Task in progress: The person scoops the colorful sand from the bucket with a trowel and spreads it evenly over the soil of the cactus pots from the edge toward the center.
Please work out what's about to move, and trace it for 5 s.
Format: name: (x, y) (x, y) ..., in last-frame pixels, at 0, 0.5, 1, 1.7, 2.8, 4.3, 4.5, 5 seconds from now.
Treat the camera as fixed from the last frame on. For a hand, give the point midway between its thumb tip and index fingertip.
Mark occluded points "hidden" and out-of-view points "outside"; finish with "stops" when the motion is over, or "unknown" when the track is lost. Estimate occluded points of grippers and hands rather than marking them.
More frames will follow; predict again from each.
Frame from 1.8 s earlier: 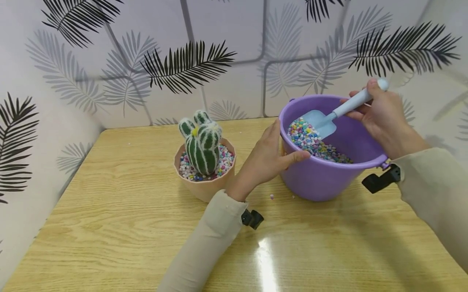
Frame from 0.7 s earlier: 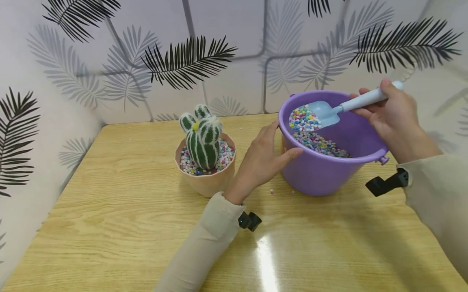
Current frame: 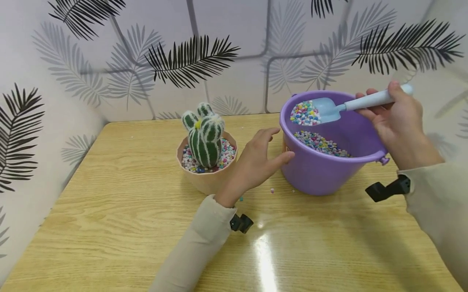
light blue plastic trowel: (347, 106) (341, 104) (327, 104) (301, 106) (279, 111) (271, 117) stops
left hand: (283, 140) (276, 145) (267, 152) (233, 160) (186, 148) (202, 154) stops
right hand: (383, 84) (378, 84) (361, 82) (333, 85) (309, 88) (296, 91) stops

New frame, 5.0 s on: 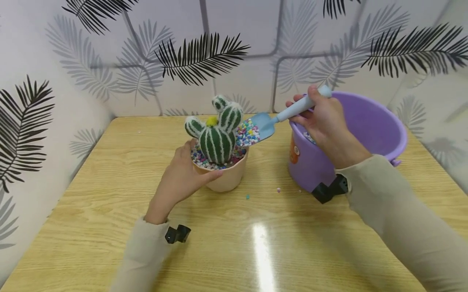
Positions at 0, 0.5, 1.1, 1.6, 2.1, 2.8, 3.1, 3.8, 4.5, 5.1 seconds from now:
light blue plastic trowel: (281, 117) (276, 119) (274, 120) (272, 116) (271, 108) (269, 115) (273, 113) (278, 113) (280, 112) (303, 101)
right hand: (305, 91) (296, 92) (290, 93) (283, 88) (282, 81) (276, 88) (281, 87) (288, 86) (293, 85) (325, 71)

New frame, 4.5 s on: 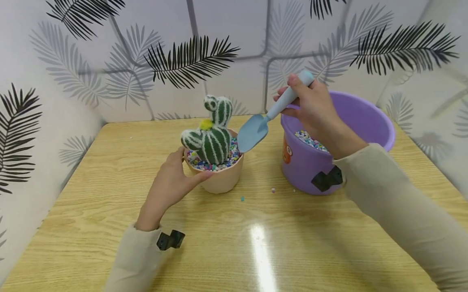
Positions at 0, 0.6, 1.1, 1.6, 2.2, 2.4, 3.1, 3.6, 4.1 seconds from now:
light blue plastic trowel: (273, 112) (294, 101) (319, 98) (336, 95) (351, 96) (351, 99) (353, 107) (352, 110) (346, 113)
left hand: (205, 158) (207, 165) (226, 172) (247, 169) (269, 150) (274, 146) (287, 134) (292, 130) (297, 130)
right hand: (284, 85) (315, 71) (344, 69) (368, 66) (381, 65) (377, 67) (369, 75) (360, 80) (348, 87)

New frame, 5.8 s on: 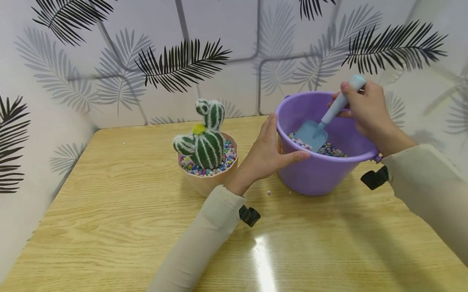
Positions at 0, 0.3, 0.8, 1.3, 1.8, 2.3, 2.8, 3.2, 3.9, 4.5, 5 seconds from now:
light blue plastic trowel: (328, 118) (326, 118) (332, 113) (335, 111) (335, 109) (337, 106) (339, 106) (340, 104) (331, 107) (318, 109) (301, 112)
left hand: (290, 132) (290, 131) (290, 131) (289, 131) (288, 132) (284, 133) (264, 143) (245, 152) (214, 163) (187, 165) (194, 156)
right hand: (334, 92) (335, 91) (351, 87) (358, 85) (360, 85) (363, 83) (370, 82) (375, 82) (366, 85) (352, 89) (334, 91)

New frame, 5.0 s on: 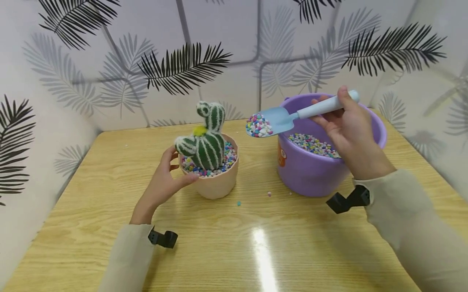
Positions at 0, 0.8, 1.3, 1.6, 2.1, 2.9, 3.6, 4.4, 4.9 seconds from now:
light blue plastic trowel: (301, 114) (287, 112) (283, 114) (278, 114) (275, 116) (267, 120) (262, 114) (259, 117) (281, 108)
right hand: (333, 92) (317, 91) (312, 92) (307, 92) (301, 93) (287, 94) (271, 86) (267, 88) (302, 78)

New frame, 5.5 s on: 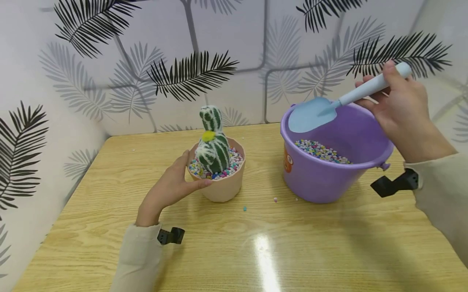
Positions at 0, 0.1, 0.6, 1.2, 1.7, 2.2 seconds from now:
light blue plastic trowel: (341, 102) (349, 100) (351, 115) (340, 126) (341, 127) (343, 129)

